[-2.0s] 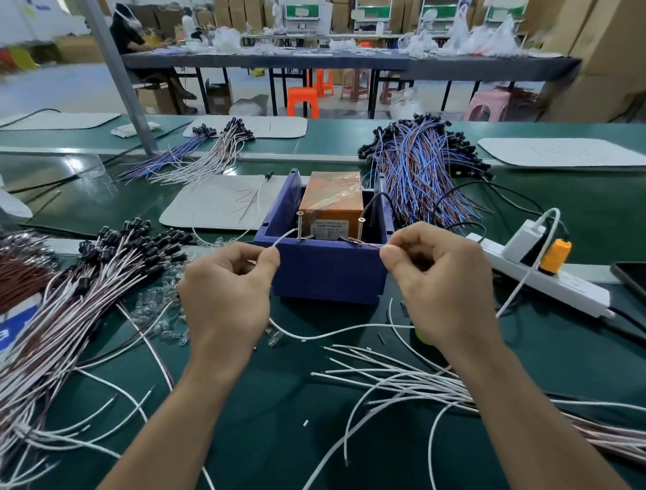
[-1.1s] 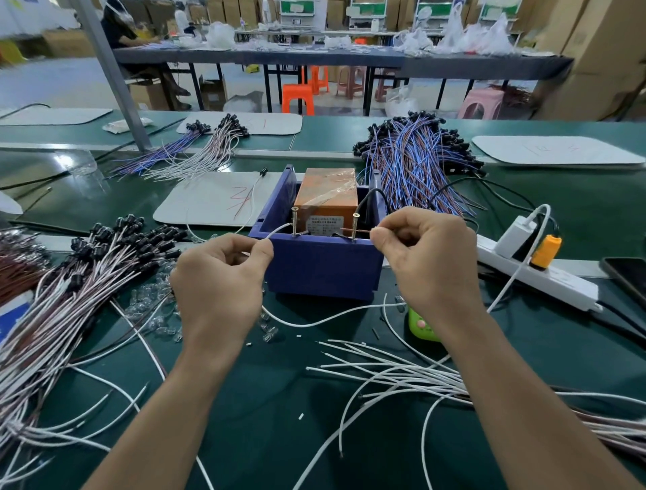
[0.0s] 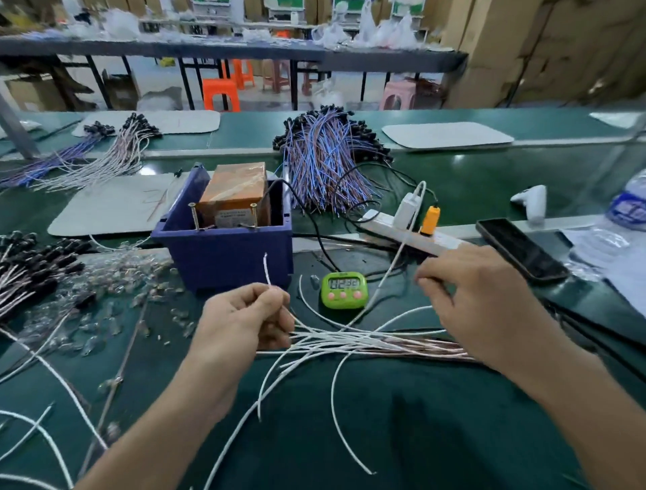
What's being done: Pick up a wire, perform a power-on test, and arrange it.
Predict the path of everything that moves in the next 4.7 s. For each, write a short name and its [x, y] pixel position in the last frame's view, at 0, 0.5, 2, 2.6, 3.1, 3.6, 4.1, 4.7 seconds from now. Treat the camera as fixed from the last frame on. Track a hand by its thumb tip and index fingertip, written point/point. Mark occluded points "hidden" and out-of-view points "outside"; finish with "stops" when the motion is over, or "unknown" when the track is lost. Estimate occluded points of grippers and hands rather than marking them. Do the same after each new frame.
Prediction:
white and brown wire with black bulb socket: [404, 314] [358, 335] hidden hidden hidden hidden hidden hidden
white and brown wire with black bulb socket: hidden hidden hidden outside [17, 297] [209, 295] [274, 314] [279, 318]
left hand: [277, 294]/[292, 307] [284, 311]/[280, 337] [143, 321]/[158, 306] outside outside [31, 330]/[39, 310] [197, 356]/[215, 289] [209, 317]/[214, 310]
right hand: [428, 284]/[427, 291] [394, 338]/[390, 327] [171, 329]/[143, 323] [42, 325]/[29, 333] [93, 240]/[62, 248] [303, 293]/[298, 297] [333, 324]/[332, 324] [334, 322]/[328, 325]

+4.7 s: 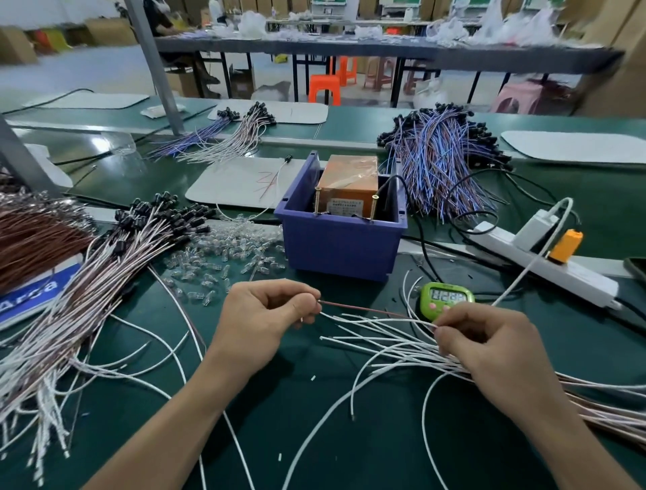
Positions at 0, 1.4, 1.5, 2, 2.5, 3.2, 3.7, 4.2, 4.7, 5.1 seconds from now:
white and brown wire with black bulb socket: [378, 315] [341, 340] [337, 342] [295, 433] [300, 399] [330, 339] [345, 310] [344, 307] [363, 311] [362, 306]
left hand: [310, 297]/[319, 292] [330, 374]/[318, 356] [328, 372]/[319, 355] [305, 317]/[323, 316] [306, 304]/[314, 284] [290, 231]/[289, 234] [290, 214]/[290, 229] stops
right hand: [434, 334]/[432, 336] [328, 300]/[325, 319] [327, 301]/[327, 322] [318, 326]/[308, 345] [338, 301]/[333, 314] [360, 282]/[344, 274] [358, 288]/[358, 288] [376, 267]/[377, 266] [388, 221]/[395, 219] [387, 225]/[389, 226]

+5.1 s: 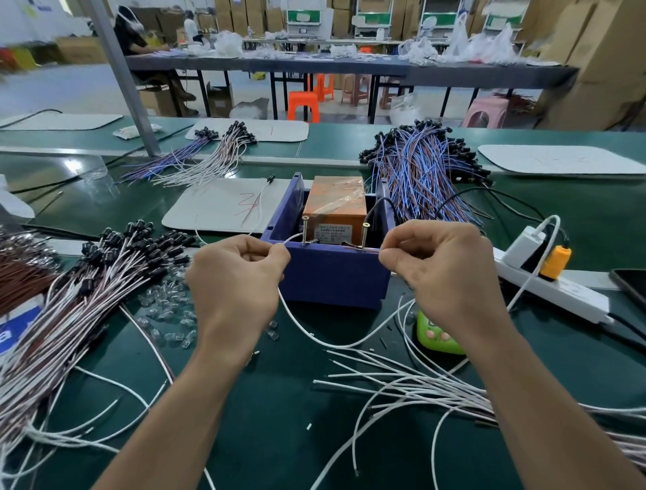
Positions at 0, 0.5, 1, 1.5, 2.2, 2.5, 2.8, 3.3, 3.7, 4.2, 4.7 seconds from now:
white and brown wire with black bulb socket: [358, 343] [362, 335] [364, 332] [364, 390] [495, 438] [520, 408] [520, 398] [507, 384] hidden hidden hidden
white and brown wire with black bulb socket: [161, 364] [161, 364] [161, 364] [161, 364] [161, 364] [161, 364] [161, 364] [161, 364] [161, 364] [161, 364] [231, 377]
left hand: [281, 243]/[281, 259] [281, 244]/[281, 257] [281, 244]/[282, 259] [278, 223]/[288, 236] [465, 361]/[439, 361] [514, 419]/[529, 383] [497, 396]/[499, 386] [465, 388]/[464, 373] [377, 352]/[388, 341] [120, 339]/[132, 317] [120, 347]/[95, 292]
right hand: [380, 253]/[383, 256] [385, 242]/[388, 245] [382, 240]/[384, 245] [358, 427]/[369, 364] [536, 416]/[512, 405] [538, 434]/[509, 368] [539, 410]/[518, 382] [558, 415]/[540, 397] [414, 355]/[383, 344] [174, 333]/[161, 344] [149, 336]/[168, 327]

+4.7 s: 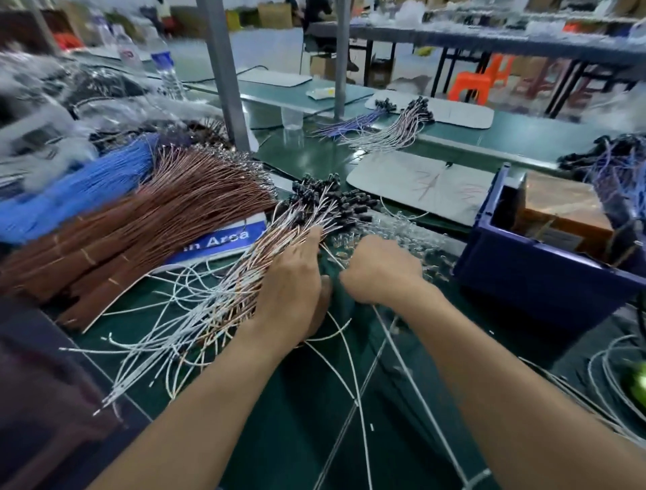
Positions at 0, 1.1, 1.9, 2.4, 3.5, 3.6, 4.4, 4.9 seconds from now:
white and brown wire with black bulb socket: [389, 335] [483, 286] outside [631, 351] [609, 382] [608, 372] outside [628, 397]
left hand: [320, 273]/[317, 223] [440, 236]/[450, 239] outside [634, 347]/[628, 346] [569, 373]/[597, 368] [556, 357]/[579, 345] [587, 393]/[591, 384] [546, 361]/[564, 360]
right hand: [344, 274]/[361, 272] [457, 224]/[456, 221] outside outside/[616, 399] outside outside [620, 384]/[604, 393] outside

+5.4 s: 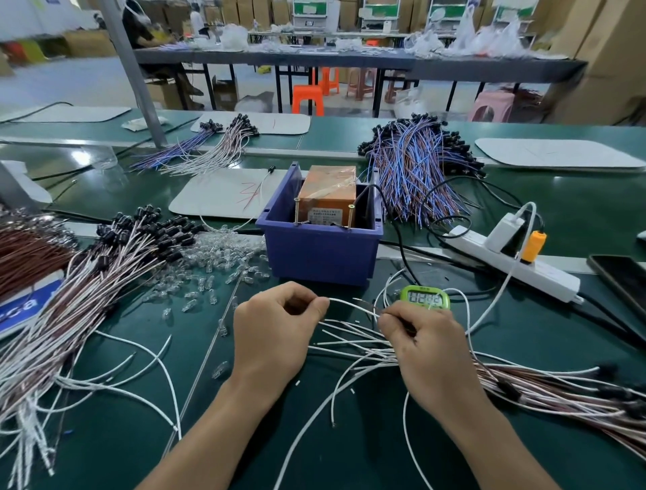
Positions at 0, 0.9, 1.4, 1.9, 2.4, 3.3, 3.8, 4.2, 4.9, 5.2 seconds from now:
white and brown wire with black bulb socket: [380, 308] [371, 311] [371, 312] [372, 315] [375, 314] [370, 313] [371, 309] [374, 327] [475, 303] [464, 347]
left hand: [328, 298]/[319, 306] [297, 264]/[313, 278] [310, 255]/[324, 275] [318, 260]/[331, 279] [320, 256]/[333, 274] [319, 251]/[331, 269] [319, 249]/[332, 267] [322, 252]/[332, 268] [349, 250]/[317, 216] [462, 359]/[490, 328]
right hand: [382, 316]/[380, 331] [397, 252]/[391, 254] [378, 227]/[384, 233] [380, 243]/[386, 248] [382, 248]/[389, 253] [374, 234]/[381, 242] [372, 228]/[380, 239] [372, 237]/[377, 248] [551, 360]/[505, 338] [461, 357]/[462, 345]

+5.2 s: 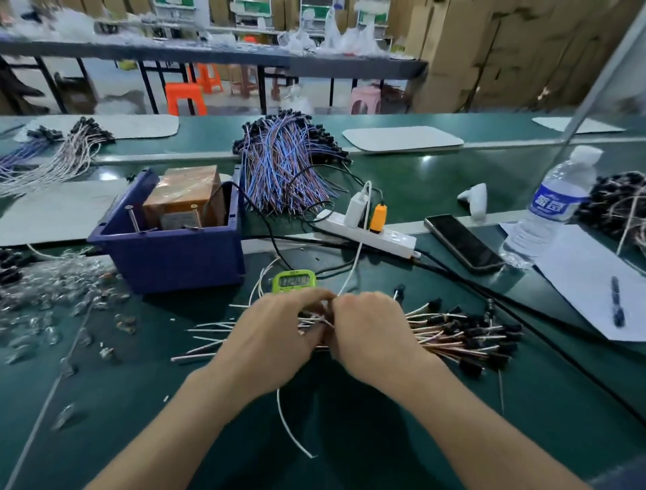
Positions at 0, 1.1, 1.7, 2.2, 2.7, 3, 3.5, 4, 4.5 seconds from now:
left hand: [321, 326]/[339, 293] [287, 323]/[294, 317] [198, 309]/[210, 302] outside outside outside outside outside outside
right hand: [326, 325]/[327, 314] [388, 323]/[376, 320] [226, 319]/[206, 319] [1, 355]/outside outside outside outside outside outside

